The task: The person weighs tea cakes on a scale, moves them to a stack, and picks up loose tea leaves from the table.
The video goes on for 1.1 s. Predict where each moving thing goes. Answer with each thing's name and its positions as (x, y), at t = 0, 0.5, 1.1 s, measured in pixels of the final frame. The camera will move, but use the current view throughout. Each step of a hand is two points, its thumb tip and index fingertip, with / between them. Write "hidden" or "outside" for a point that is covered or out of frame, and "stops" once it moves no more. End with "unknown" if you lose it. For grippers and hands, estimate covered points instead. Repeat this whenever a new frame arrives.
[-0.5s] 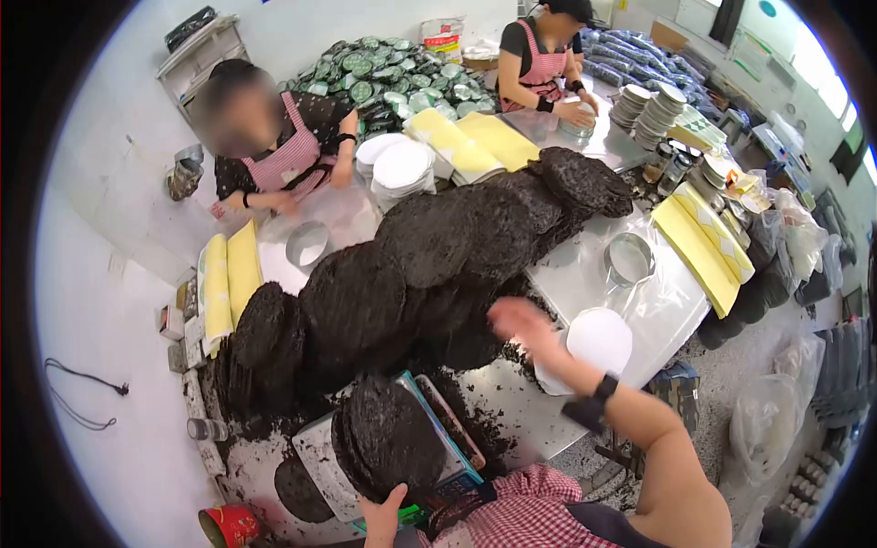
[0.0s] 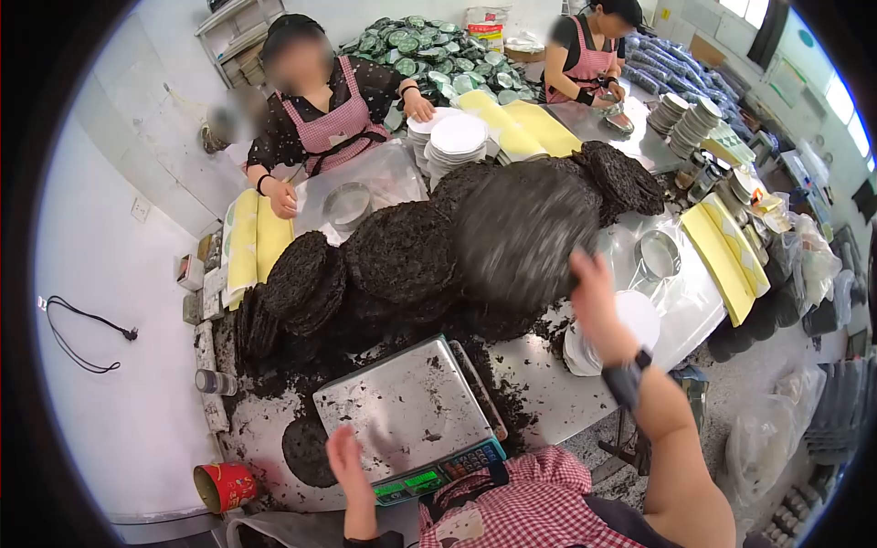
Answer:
stack of dark round tea cakes: (526, 238) (479, 212) (479, 212)
single dark round tea cake: (312, 451) (317, 451) (340, 454)
left hand: (350, 442)/(341, 429) (322, 468)/(332, 461) (327, 481)/(319, 465)
right hand: (576, 252)/(573, 240) (551, 290)/(545, 285) (366, 471)/(373, 417)

